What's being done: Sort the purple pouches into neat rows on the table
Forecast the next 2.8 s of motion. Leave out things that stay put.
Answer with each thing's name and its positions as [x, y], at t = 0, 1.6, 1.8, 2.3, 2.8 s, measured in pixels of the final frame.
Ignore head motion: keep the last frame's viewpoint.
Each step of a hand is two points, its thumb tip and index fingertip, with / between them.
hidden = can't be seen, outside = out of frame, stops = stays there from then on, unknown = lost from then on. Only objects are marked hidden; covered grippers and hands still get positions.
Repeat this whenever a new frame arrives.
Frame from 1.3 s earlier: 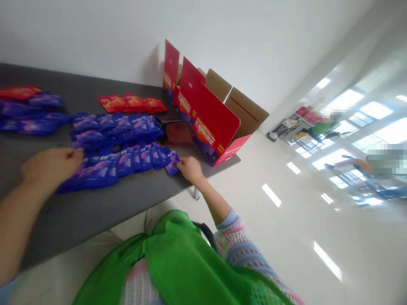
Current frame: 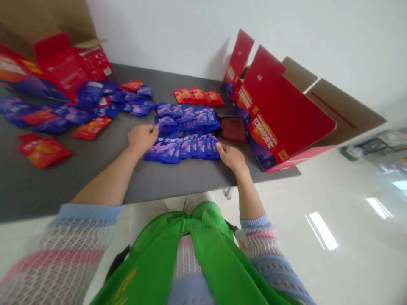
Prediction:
red pouch: [45, 150] [95, 117] [164, 112] [188, 107] [189, 115]
left hand: [157, 129]/[155, 137] [80, 114]/[86, 118] [154, 115]/[155, 114] [187, 113]/[179, 108] [194, 122]/[190, 117]
right hand: [215, 144]/[218, 145] [222, 146]/[219, 140] [193, 142]/[198, 113] [189, 115]/[185, 112] [197, 119]/[196, 122]

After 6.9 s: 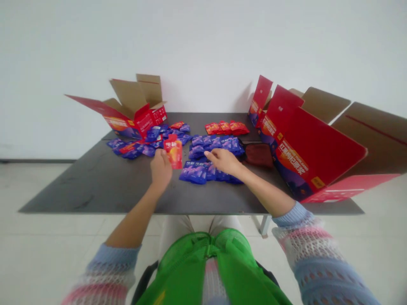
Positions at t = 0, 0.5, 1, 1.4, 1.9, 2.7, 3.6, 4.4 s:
red pouch: [173, 153] [218, 161] [222, 161] [221, 162] [225, 162] [224, 164] [223, 151] [219, 144]
left hand: [161, 152]/[166, 155] [212, 153]/[207, 162] [222, 151]/[219, 154] [221, 149]/[218, 154] [224, 150]/[219, 155] [222, 145]/[211, 155] [219, 128]/[211, 142] [220, 147]/[212, 154]
right hand: [203, 151]/[209, 161] [214, 141]/[218, 151] [222, 143]/[212, 145] [226, 147]/[224, 148] [229, 147]/[227, 152] [224, 142]/[228, 150] [218, 145]/[224, 157] [222, 146]/[220, 164]

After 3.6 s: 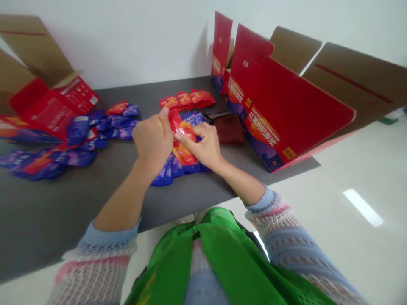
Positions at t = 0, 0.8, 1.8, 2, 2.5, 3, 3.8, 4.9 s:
red pouch: [183, 141] [176, 130] [189, 120] [195, 107] [203, 89] [199, 97] [199, 98] [202, 100]
purple pouch: [79, 158] [79, 158] [79, 158] [79, 158] [79, 158] [79, 158] hidden [83, 173]
left hand: [167, 108]/[164, 132] [178, 136]/[172, 146] [144, 145]/[148, 160] unknown
right hand: [173, 135]/[188, 147] [181, 133]/[186, 155] [202, 122]/[198, 137] unknown

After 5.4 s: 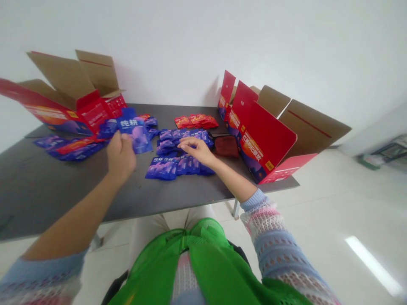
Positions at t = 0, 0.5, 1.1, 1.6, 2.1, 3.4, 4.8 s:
purple pouch: [134, 134] [174, 134] [178, 148] [186, 151] [193, 154] [190, 165] [183, 168]
left hand: [124, 136]/[129, 146] [168, 138]/[168, 147] [181, 154]/[176, 159] [184, 162]/[181, 166] [191, 163]/[184, 173] [132, 143]/[139, 147] [96, 148]/[62, 146]
right hand: [179, 146]/[178, 149] [170, 156]/[182, 158] [178, 156]/[183, 164] [186, 146]/[187, 147] [190, 143]/[187, 143] [190, 151]/[196, 158] [192, 149]/[190, 151]

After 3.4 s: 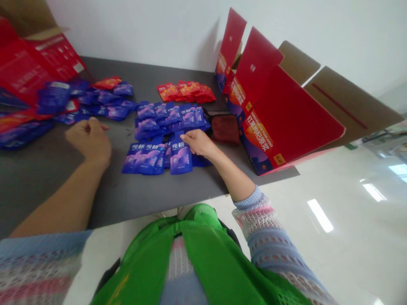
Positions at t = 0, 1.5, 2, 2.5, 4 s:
purple pouch: [181, 156] [172, 159] stops
red pouch: [14, 122] [14, 122] outside outside outside
left hand: [94, 122]/[107, 127] [36, 128]/outside unknown
right hand: [180, 136]/[188, 145] [182, 133]/[180, 135] [184, 133]/[181, 133] [175, 136]/[173, 137] [163, 139]/[171, 141]

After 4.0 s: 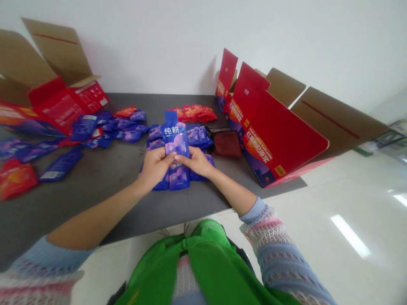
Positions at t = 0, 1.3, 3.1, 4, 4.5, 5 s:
purple pouch: [175, 140] [164, 147] [197, 167] [190, 153] [178, 164] [178, 164]
left hand: [180, 153]/[176, 159] [164, 157]/[164, 161] [114, 146]/[119, 152] [92, 147]/[88, 150] unknown
right hand: [171, 157]/[178, 158] [171, 155]/[184, 168] [198, 155]/[204, 160] [201, 145]/[198, 148] [195, 143]/[188, 139] [192, 150]/[196, 138]

